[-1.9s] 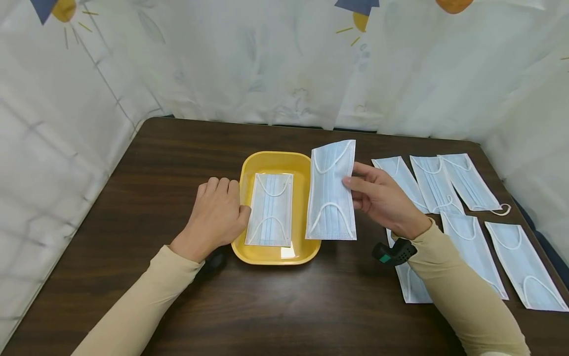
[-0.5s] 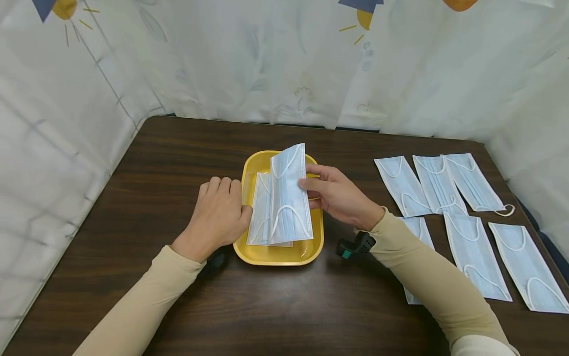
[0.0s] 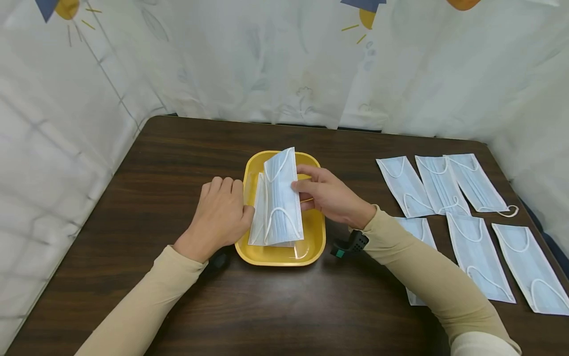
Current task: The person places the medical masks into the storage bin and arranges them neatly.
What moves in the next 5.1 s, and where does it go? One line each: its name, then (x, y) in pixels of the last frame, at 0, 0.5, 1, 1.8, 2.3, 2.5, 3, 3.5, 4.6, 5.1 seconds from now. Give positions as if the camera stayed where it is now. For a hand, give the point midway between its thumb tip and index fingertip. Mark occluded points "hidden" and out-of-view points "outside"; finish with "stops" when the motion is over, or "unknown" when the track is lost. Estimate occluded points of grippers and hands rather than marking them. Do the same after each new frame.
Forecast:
light blue medical mask: (282, 198) (268, 204) (272, 210) (280, 214) stops
right hand: (278, 181) (269, 187) (281, 189) (299, 193) (313, 191) (321, 187) (354, 171) (389, 154) (410, 185) (418, 208)

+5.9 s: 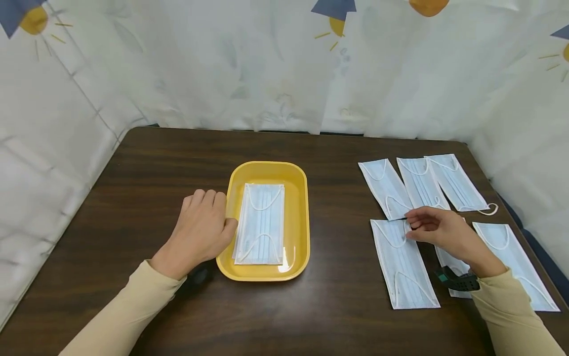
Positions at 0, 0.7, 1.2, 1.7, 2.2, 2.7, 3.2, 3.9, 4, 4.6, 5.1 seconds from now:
light blue medical mask: (404, 262) (404, 262) (396, 261) (390, 262) (386, 270) (390, 261) (386, 257) (384, 247) (384, 247) (380, 243) (381, 234)
right hand: (401, 228) (400, 232) (397, 230) (393, 224) (385, 233) (387, 227) (380, 232) (383, 226) (380, 232) (375, 240) (377, 230)

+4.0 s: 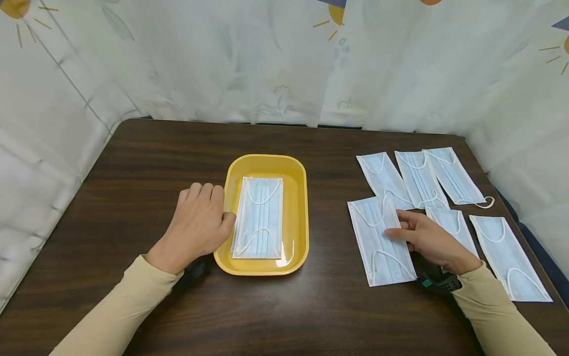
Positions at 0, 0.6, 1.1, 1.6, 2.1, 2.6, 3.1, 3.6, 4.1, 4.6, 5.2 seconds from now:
light blue medical mask: (381, 240) (378, 237) (379, 227) (378, 217) (371, 204) (356, 196) (335, 192) (316, 189) (301, 190) (286, 195) (272, 201)
right hand: (377, 225) (373, 233) (375, 224) (375, 211) (367, 199) (353, 188) (330, 184) (310, 178) (295, 180) (278, 185) (264, 189)

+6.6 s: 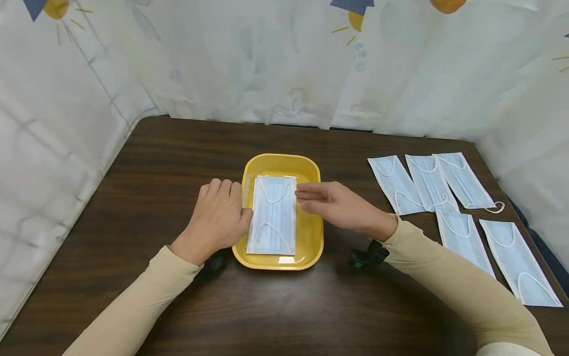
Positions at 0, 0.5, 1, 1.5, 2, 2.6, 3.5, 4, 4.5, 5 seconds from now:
right hand: (290, 196) (305, 197) (324, 193) (348, 180) (370, 167) (393, 160) (391, 171) (398, 177) (398, 181) (393, 186)

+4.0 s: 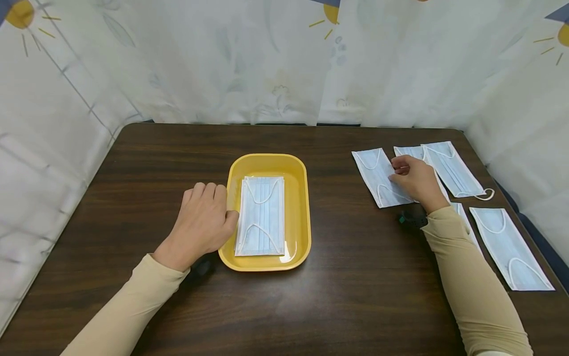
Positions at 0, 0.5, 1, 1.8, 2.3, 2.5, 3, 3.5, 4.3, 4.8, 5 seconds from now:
light blue medical mask: (381, 177) (379, 182) (377, 185) (373, 186) (377, 180) (377, 179) (371, 180) (368, 175) (359, 174) (338, 176) (327, 175)
right hand: (386, 170) (386, 173) (382, 179) (377, 180) (382, 173) (378, 169) (366, 180) (366, 174) (356, 169) (337, 168) (328, 167)

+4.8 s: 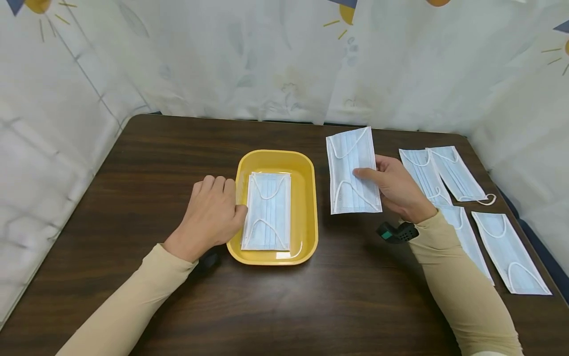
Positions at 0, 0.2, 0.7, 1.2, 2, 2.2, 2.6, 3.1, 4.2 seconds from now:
light blue medical mask: (354, 172) (345, 170) (314, 176) (291, 187) (270, 198) (263, 201) (259, 207) (262, 209) (267, 211)
right hand: (345, 167) (337, 166) (305, 170) (281, 178) (258, 190) (254, 195) (253, 199) (274, 190) (335, 177)

